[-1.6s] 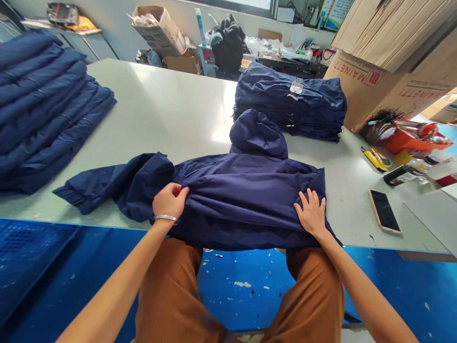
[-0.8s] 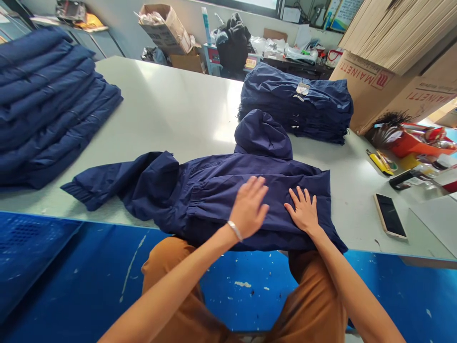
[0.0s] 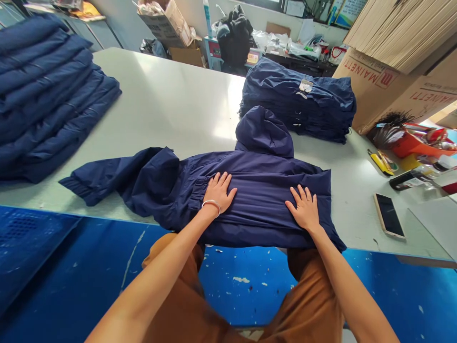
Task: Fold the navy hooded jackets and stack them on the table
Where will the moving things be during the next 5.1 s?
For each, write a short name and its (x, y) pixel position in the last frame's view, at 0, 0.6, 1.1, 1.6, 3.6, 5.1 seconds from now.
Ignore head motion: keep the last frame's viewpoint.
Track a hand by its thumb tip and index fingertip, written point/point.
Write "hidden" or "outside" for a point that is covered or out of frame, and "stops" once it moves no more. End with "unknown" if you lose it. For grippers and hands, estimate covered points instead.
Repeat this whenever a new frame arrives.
navy hooded jacket: (246, 195) (248, 194) (246, 195) (248, 195) hidden (255, 198)
left hand: (235, 188)/(230, 175) (235, 188)/(231, 175) (236, 188)/(231, 175) (222, 197)/(221, 183) unknown
right hand: (288, 201)/(291, 188) (308, 184)/(314, 176) (298, 190)/(304, 178) unknown

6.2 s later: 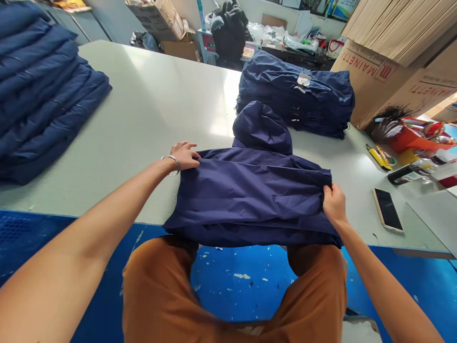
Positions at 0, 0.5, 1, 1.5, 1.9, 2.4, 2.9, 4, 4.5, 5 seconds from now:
navy hooded jacket: (256, 191) (258, 191) (257, 192) (259, 193) (259, 193) (260, 193) (258, 193) (257, 193) (258, 193) (264, 195)
left hand: (205, 162)/(200, 160) (196, 161)/(195, 162) (208, 166)/(209, 157) (235, 194)/(234, 179) (236, 195)/(234, 179) (201, 174)/(196, 163) (227, 190)/(225, 176) (227, 190)/(225, 175) (226, 190)/(225, 176) (230, 202)/(230, 187)

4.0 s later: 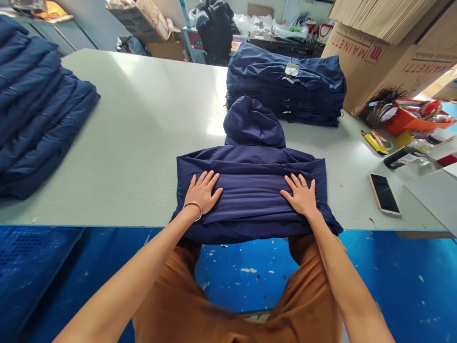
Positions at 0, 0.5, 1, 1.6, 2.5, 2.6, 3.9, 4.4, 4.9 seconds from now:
navy hooded jacket: (252, 189) (252, 189) (258, 190) (258, 190) (258, 188) (256, 186) (256, 198) (256, 197) (258, 201)
left hand: (221, 188)/(219, 174) (221, 188)/(219, 175) (225, 200)/(224, 185) (222, 147)/(225, 147) (225, 116)/(222, 117) (227, 126)/(224, 129) (237, 182)/(247, 177) (240, 177)/(243, 176) (247, 201)/(250, 203)
right hand: (282, 189)/(285, 176) (283, 190)/(286, 177) (291, 206)/(293, 190) (292, 158)/(291, 160) (295, 111)/(295, 118) (307, 124)/(307, 129) (273, 183)/(266, 173) (293, 182)/(292, 186) (304, 209)/(298, 213)

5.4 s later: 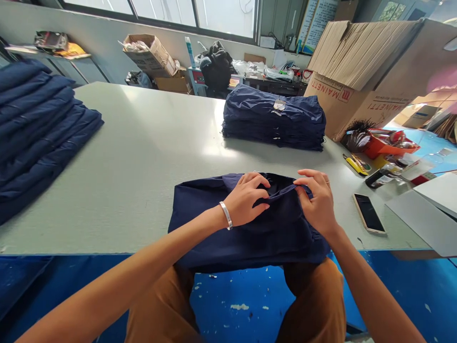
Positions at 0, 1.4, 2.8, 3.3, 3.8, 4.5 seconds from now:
left hand: (267, 204)/(267, 202) (233, 222)/(229, 228) (247, 205)/(253, 197) (243, 206)/(244, 203) (238, 203)/(240, 195) (240, 212)/(245, 204)
right hand: (301, 184)/(295, 184) (296, 202)/(297, 207) (253, 206)/(253, 192) (262, 205)/(261, 198) (273, 207)/(270, 198) (268, 216)/(265, 214)

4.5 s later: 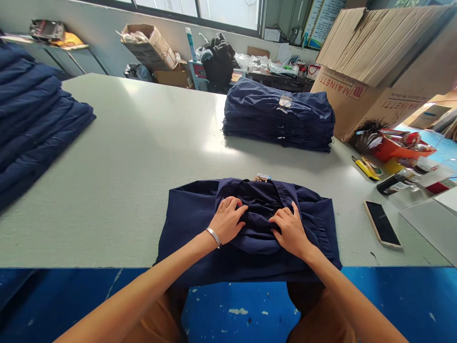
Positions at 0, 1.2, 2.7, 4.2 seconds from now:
left hand: (241, 221)/(247, 211) (245, 256)/(244, 258) (231, 244)/(238, 232) (237, 221)/(235, 203)
right hand: (273, 226)/(269, 224) (277, 263)/(278, 262) (292, 241)/(291, 238) (277, 222)/(277, 206)

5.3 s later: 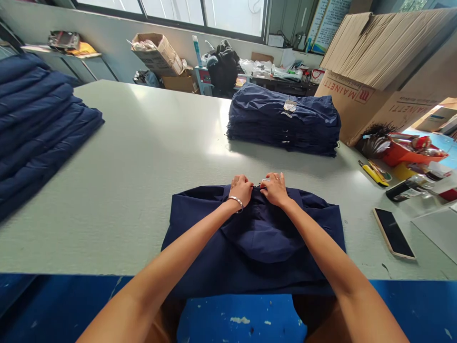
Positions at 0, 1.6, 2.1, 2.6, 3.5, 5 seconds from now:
navy hooded jacket: (256, 242) (254, 240) (255, 240) (256, 241) (260, 204) (255, 217)
left hand: (251, 187)/(254, 188) (243, 198)/(242, 183) (230, 209)/(230, 187) (226, 209)/(224, 202) (233, 130)/(226, 126) (195, 251)/(210, 229)
right hand: (261, 190)/(260, 189) (271, 207)/(268, 187) (291, 211)/(287, 190) (293, 211)/(289, 205) (301, 138)/(301, 134) (309, 255)/(297, 234)

